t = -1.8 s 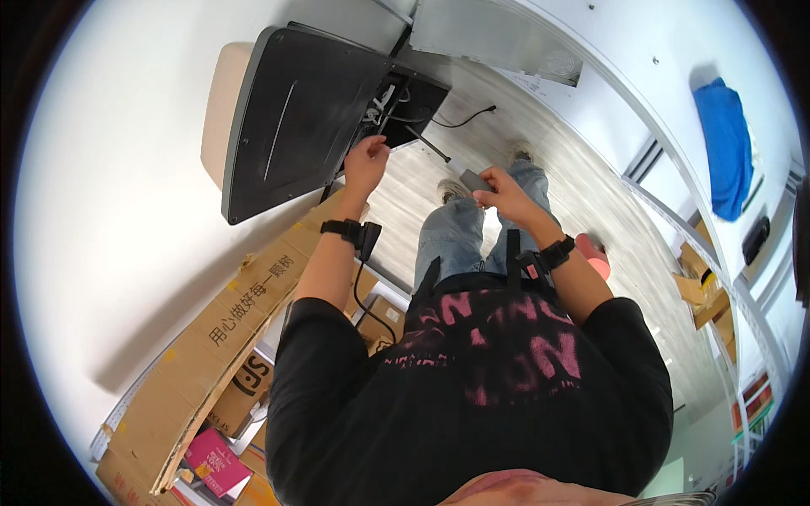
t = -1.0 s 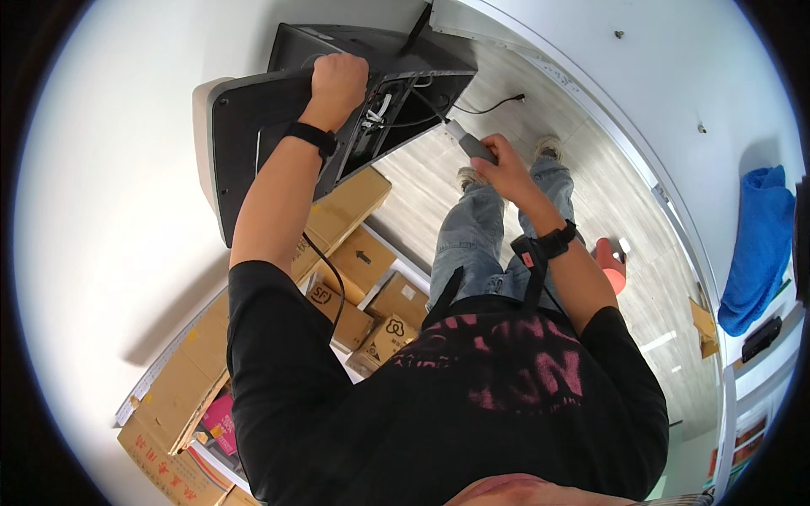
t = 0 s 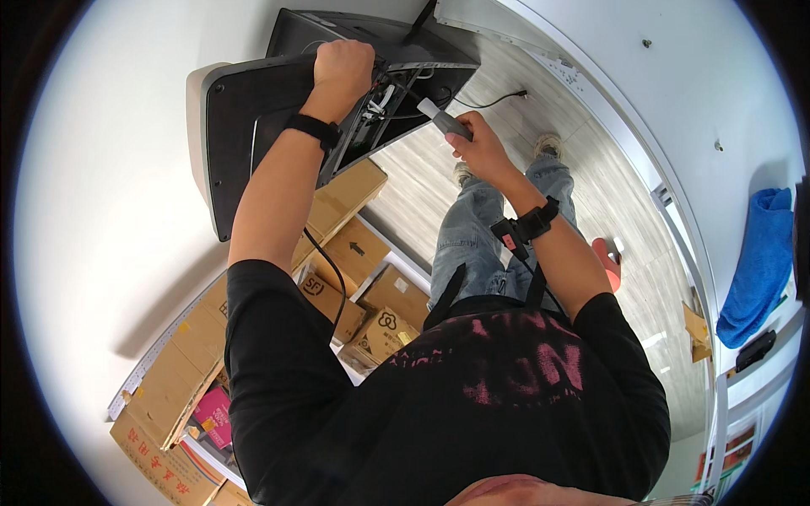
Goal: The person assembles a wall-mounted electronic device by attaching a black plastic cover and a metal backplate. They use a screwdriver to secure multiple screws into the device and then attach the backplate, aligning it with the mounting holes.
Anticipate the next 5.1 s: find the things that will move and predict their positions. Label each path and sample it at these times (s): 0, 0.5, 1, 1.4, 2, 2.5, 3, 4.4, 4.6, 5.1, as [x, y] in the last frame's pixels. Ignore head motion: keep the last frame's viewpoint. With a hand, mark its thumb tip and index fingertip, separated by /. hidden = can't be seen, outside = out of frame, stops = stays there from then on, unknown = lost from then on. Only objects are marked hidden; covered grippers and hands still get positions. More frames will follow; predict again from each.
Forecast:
right hand: [446, 136]/[454, 124] [445, 135]/[455, 122] [445, 135]/[458, 122] [445, 135]/[457, 122] [444, 134]/[457, 122] [445, 133]/[456, 122] [448, 130]/[462, 115] [454, 114]/[459, 117] [459, 110]/[464, 115] [464, 111]/[465, 122]

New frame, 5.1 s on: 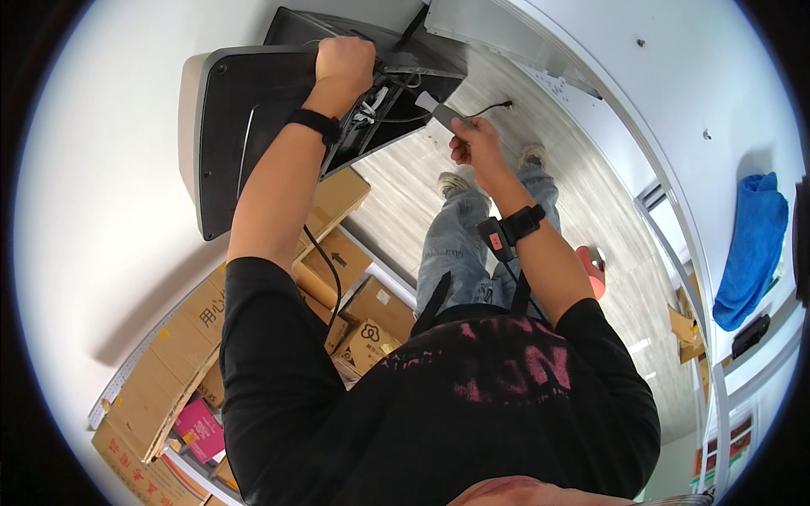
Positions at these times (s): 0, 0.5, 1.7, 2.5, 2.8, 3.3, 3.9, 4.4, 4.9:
gray-handled screwdriver: [433, 106] [436, 105] [427, 106] [470, 111] [489, 119] [511, 140] [471, 182] [478, 166] [468, 122]
left hand: [355, 65]/[355, 63] [356, 68]/[355, 66] [363, 62]/[359, 64] [366, 63]/[361, 64] [370, 62]/[363, 62] [410, 112]/[414, 108] [399, 237]/[402, 237] [463, 168]/[468, 177] [465, 112]/[463, 107]
right hand: [457, 113]/[456, 126] [471, 107]/[458, 131] [446, 125]/[456, 130] [489, 127]/[473, 152] [504, 138]/[499, 162] [533, 166]/[533, 164] [498, 207]/[487, 178] [487, 185]/[481, 175] [479, 131]/[475, 124]

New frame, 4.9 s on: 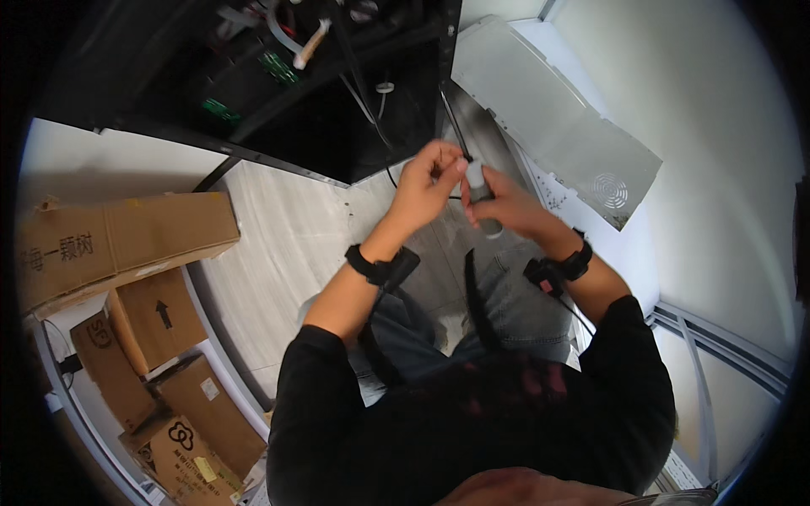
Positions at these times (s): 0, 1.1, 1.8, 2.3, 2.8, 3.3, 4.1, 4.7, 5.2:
gray-handled screwdriver: [476, 180] [593, 282] [591, 278] [597, 274] stops
vented metal backplate: [552, 116] [552, 116] [552, 116] [552, 116] [552, 116] [552, 116] [580, 138] [577, 135] [576, 130]
left hand: [465, 166]/[462, 157] [559, 274]/[565, 267] [541, 240]/[545, 234] [535, 223]/[536, 215] [531, 226]/[532, 220] [527, 225]/[528, 219] [571, 201]/[582, 184] [576, 195]/[581, 192] [578, 194]/[581, 191]
right hand: [470, 210]/[468, 196] [594, 275]/[594, 283] [598, 258]/[606, 259] [554, 213]/[560, 208] [554, 212]/[557, 209] [553, 209]/[555, 205] [606, 225]/[606, 222] [596, 219]/[593, 217] [598, 194]/[598, 190]

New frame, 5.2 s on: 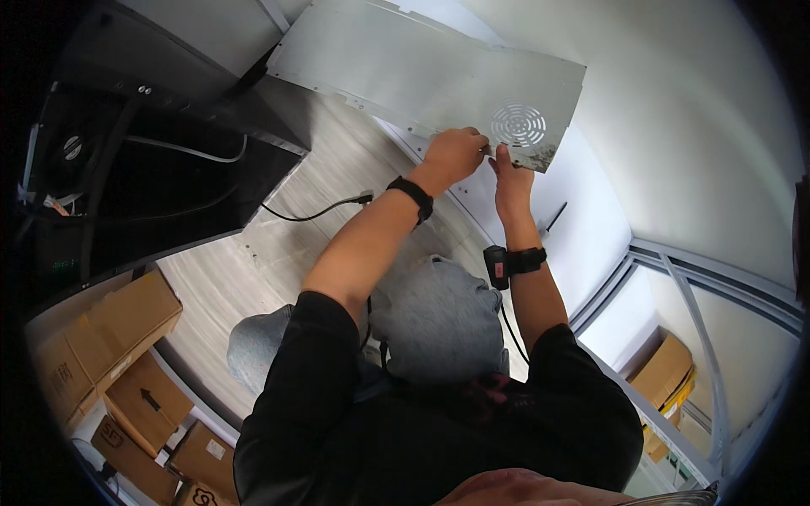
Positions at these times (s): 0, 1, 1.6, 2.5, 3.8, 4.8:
vented metal backplate: [428, 78] [434, 52] [413, 28] [411, 2] [365, 57] [248, 109]
black power cord: [262, 205] [262, 205] [262, 205] [262, 205] [237, 211] [207, 440]
left hand: [479, 153]/[482, 147] [397, 147]/[398, 124] [386, 113]/[363, 95] [458, 145]/[447, 84] [215, 211]/[234, 215] [234, 468]/[261, 466]
right hand: [504, 146]/[505, 139] [514, 95]/[517, 92] [537, 30]/[535, 29] unknown

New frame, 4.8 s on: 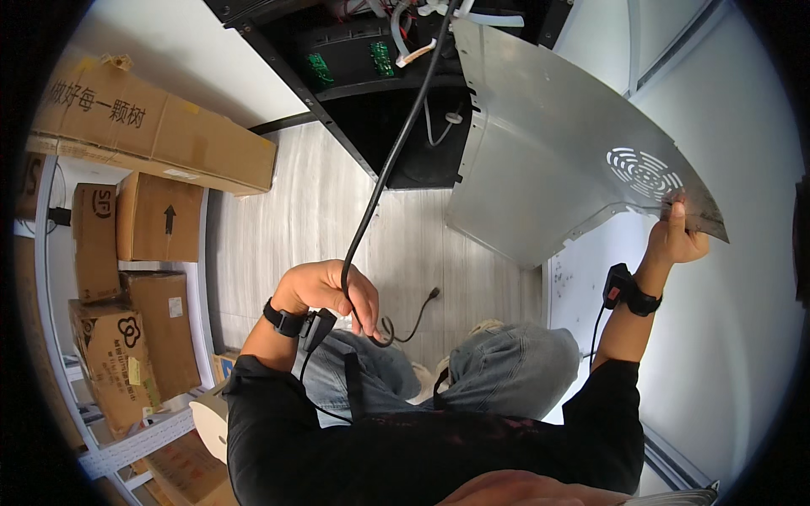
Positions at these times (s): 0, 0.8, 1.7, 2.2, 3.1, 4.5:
vented metal backplate: [551, 152] [458, 163] [448, 185] [444, 187] [437, 191] [438, 161]
black power cord: [346, 276] [405, 315] [386, 314] stops
left hand: [345, 312]/[366, 327] [419, 338]/[437, 326] [333, 122]/[332, 120] [321, 117]/[322, 137] [316, 119]/[318, 140] [328, 105]/[311, 97]
right hand: [678, 201]/[679, 200] [625, 124]/[625, 115] [625, 109]/[619, 103] [622, 97]/[637, 92] [625, 88]/[645, 104] [637, 91]/[668, 111]

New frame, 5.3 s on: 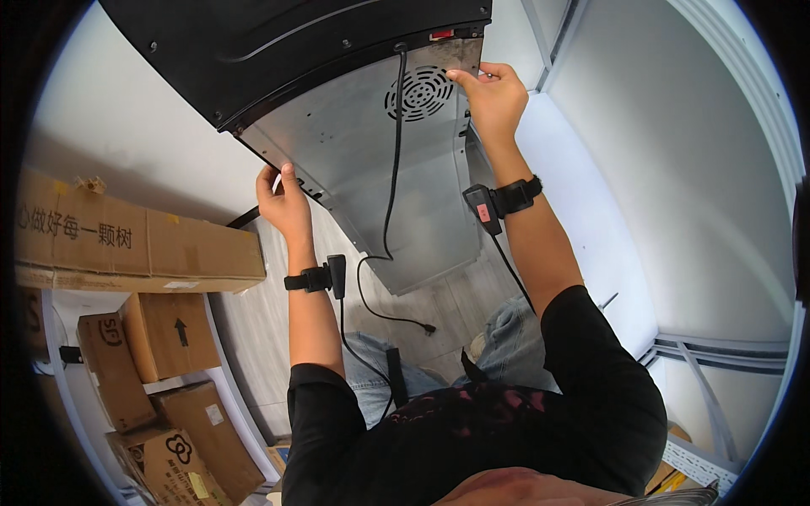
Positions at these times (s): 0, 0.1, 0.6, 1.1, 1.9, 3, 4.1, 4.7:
left hand: [282, 162]/[274, 161] [288, 160]/[281, 156] [280, 168]/[257, 155] [341, 157]/[258, 150] [336, 155]/[254, 156] stops
right hand: [448, 73]/[480, 71] [447, 75]/[481, 72] [450, 70]/[471, 80] [451, 68]/[474, 71] [459, 73]/[470, 68] stops

